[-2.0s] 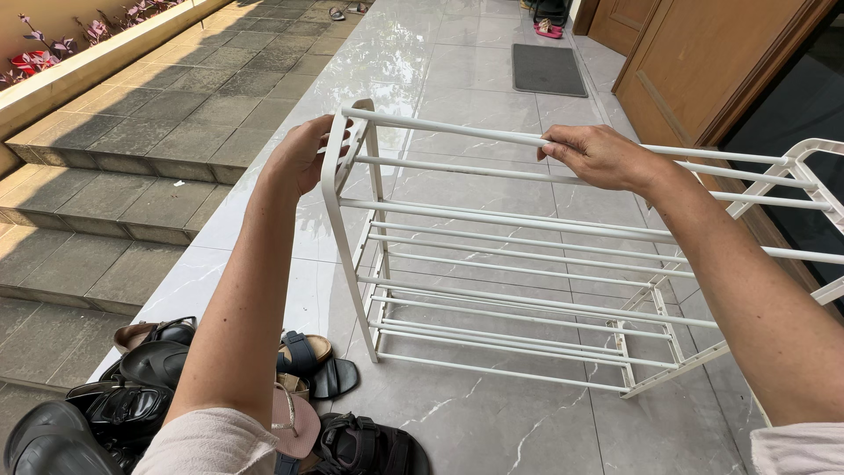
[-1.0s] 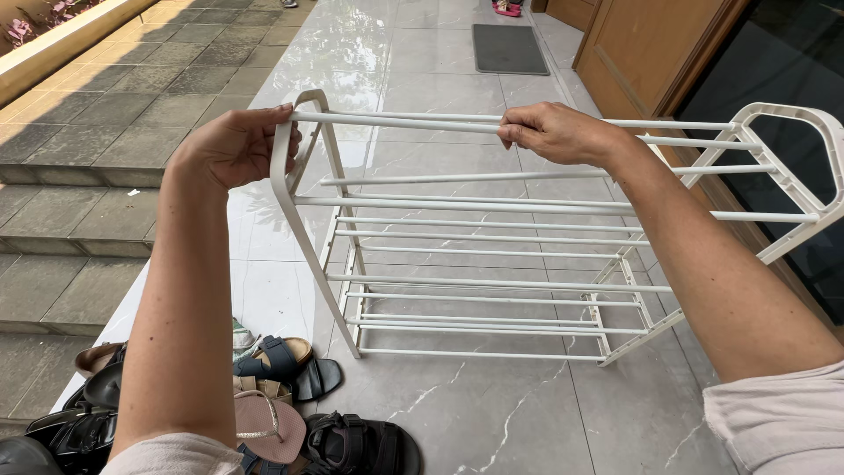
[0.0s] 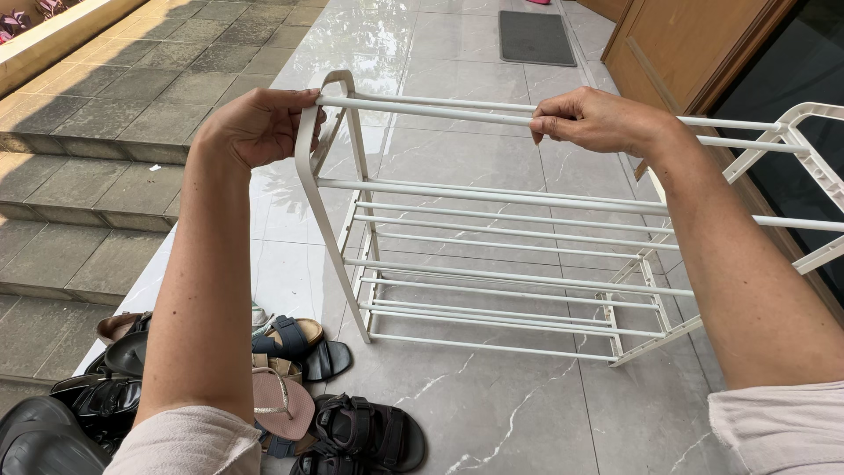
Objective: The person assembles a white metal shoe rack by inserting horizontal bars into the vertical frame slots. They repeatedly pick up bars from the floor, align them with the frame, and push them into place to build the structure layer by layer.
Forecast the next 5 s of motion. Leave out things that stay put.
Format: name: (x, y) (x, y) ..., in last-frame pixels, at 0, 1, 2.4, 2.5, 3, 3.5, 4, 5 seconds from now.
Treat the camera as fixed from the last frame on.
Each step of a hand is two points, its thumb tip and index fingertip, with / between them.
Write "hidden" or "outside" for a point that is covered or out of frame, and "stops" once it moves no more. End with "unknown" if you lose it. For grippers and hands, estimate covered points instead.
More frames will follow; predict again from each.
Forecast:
white metal shoe rack: (521, 235) (522, 237) (522, 232) (523, 232) (519, 228) (512, 228) (511, 227) (501, 227)
white metal bar: (557, 124) (566, 132) (565, 131) (567, 130) (550, 132) (532, 130) (529, 131) (525, 130)
left hand: (312, 93)/(316, 103) (333, 108)/(330, 128) (337, 103)/(339, 116) (340, 105)/(340, 119) (341, 116)/(338, 128) (331, 115)/(329, 123) (334, 112)/(338, 121) (334, 109)/(343, 117)
right hand: (530, 126)/(539, 145) (518, 133)/(527, 150) (520, 130)/(530, 149) (520, 129)/(530, 150) (509, 130)/(519, 150) (768, 135)/(774, 147) (800, 152)/(779, 162) (779, 133)/(777, 157)

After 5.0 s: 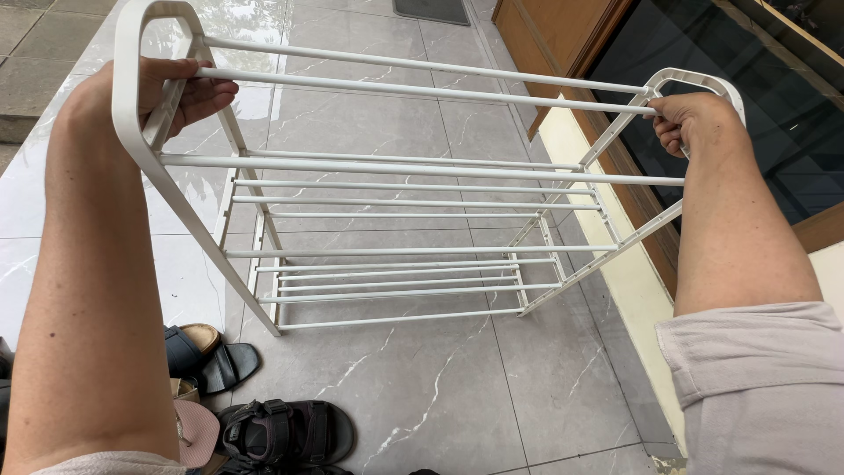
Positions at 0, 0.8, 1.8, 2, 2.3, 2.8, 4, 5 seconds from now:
white metal shoe rack: (415, 198) (414, 198) (433, 203) (432, 203) (428, 203) (421, 200) (432, 196) (423, 199)
white metal bar: (433, 92) (435, 93) (456, 102) (456, 103) (442, 102) (444, 98) (451, 94) (440, 92)
left hand: (194, 60)/(210, 72) (194, 58)/(208, 73) (168, 52)/(216, 85) (174, 54)/(213, 81) (188, 57)/(203, 82) (205, 65)/(208, 79) (178, 50)/(197, 73) (181, 61)/(192, 70)
right hand: (649, 98)/(648, 121) (688, 105)/(664, 115) (651, 100)/(659, 127) (648, 104)/(656, 131) (653, 91)/(650, 130) (670, 106)/(645, 131) (661, 97)/(660, 116) (655, 98)/(650, 113)

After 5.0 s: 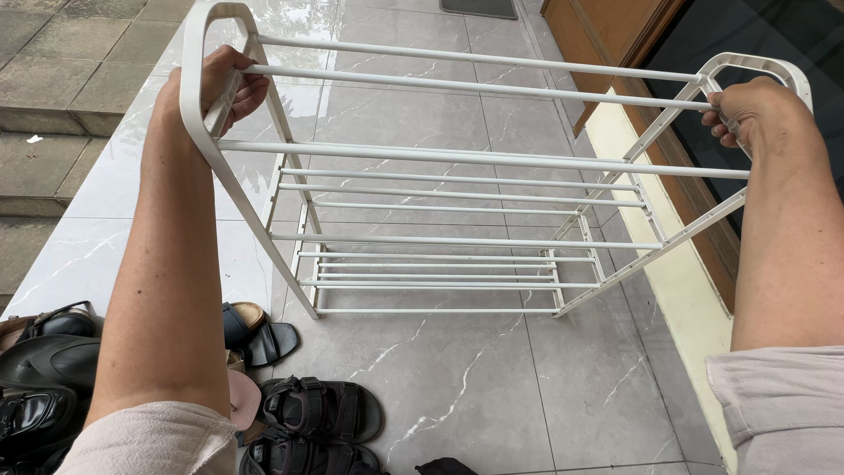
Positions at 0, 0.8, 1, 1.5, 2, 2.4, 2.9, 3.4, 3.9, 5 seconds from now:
white metal bar: (481, 87) (486, 89) (482, 89) (487, 87) (527, 84) stops
white metal bar: hidden hidden hidden hidden hidden hidden (443, 262) (451, 240) (444, 237) (440, 256)
left hand: (242, 60)/(250, 68) (249, 61)/(252, 73) (245, 59)/(248, 72) (233, 50)/(242, 72) (197, 230)/(197, 224) (362, 326)/(346, 310) (376, 356)/(352, 319) stops
right hand: (715, 93)/(708, 109) (718, 99)/(710, 116) (717, 101)/(709, 118) (701, 73)/(705, 79) (584, 210)/(592, 186) (462, 313)/(457, 298) (460, 270)/(459, 248) (468, 238)/(465, 230) (464, 236)/(463, 232) (438, 259)/(446, 257)

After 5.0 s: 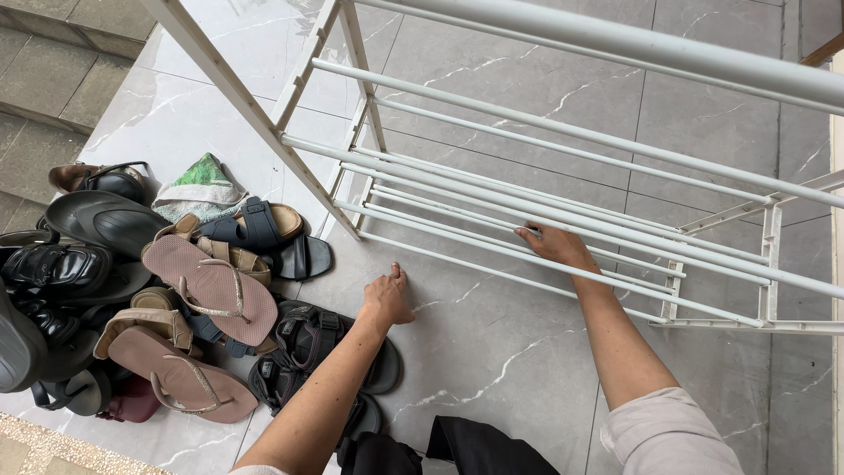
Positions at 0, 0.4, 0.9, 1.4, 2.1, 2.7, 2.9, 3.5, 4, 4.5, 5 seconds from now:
white metal shoe rack: (554, 139) (554, 139) (554, 139) (554, 139) (554, 139) (612, 153) (617, 166) (599, 171) (598, 165) (588, 165) (591, 166)
white metal bar: (517, 227) (534, 231) (510, 287) (558, 362) outside hidden hidden outside outside outside outside
left hand: (407, 320)/(399, 268) (404, 318)/(398, 268) (419, 301)/(393, 262) (398, 268)/(368, 252) outside outside outside outside outside outside outside
right hand: (514, 231)/(524, 230) (520, 233)/(530, 233) (509, 288)/(515, 283) (542, 355)/(539, 341) outside unknown

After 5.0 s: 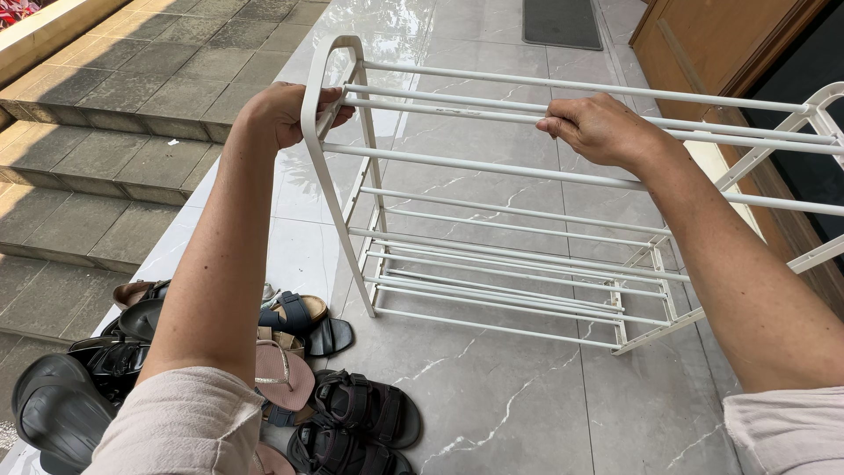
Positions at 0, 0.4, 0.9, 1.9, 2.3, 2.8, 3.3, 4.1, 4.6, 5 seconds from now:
white metal shoe rack: (525, 215) (527, 214) (524, 213) (531, 209) (531, 209) (533, 202) stops
white metal bar: (587, 125) (576, 124) (566, 124) (569, 118) (570, 111) (532, 109) (527, 108) stops
left hand: (334, 88)/(339, 102) (328, 91)/(333, 104) (326, 92)/(329, 105) (274, 21)/outside (717, 107)/(740, 86) (792, 132)/(832, 115) (801, 141)/outside (800, 153)/(798, 133) (776, 139)/(795, 132) (771, 141)/(788, 136)
right hand: (539, 125)/(549, 135) (532, 122)/(552, 140) (528, 121)/(551, 143) (553, 120)/(570, 121) outside outside/(828, 145) outside/(834, 141) outside/(840, 142) outside/(840, 138) outside/(839, 137)

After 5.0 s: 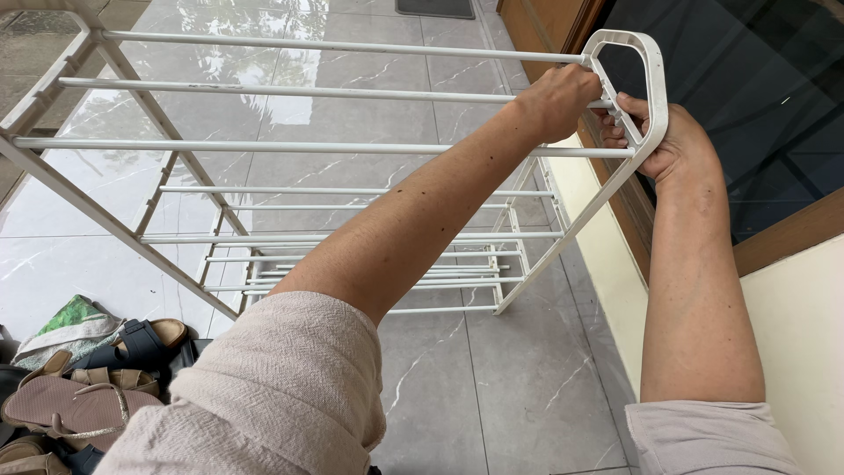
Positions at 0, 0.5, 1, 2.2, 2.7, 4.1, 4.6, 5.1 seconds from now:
white metal shoe rack: (359, 191) (361, 192) (361, 192) (359, 193) (371, 196) (381, 194) (376, 190) (376, 190)
white metal bar: (343, 94) (344, 93) (344, 95) (340, 93) (346, 117) (346, 117) (346, 117) hidden
left hand: (567, 111)/(579, 106) (570, 108)/(590, 101) (589, 112)/(600, 102) (585, 109)/(589, 98) (546, 66)/(545, 56) (124, 64)/(134, 81) unknown
right hand: (619, 93)/(610, 106) (618, 95)/(609, 106) (617, 96)/(611, 106) (617, 97)/(607, 111) (618, 97)/(609, 107) (657, 113)/(624, 116) (667, 144)/(651, 135) (433, 310)/(436, 306)

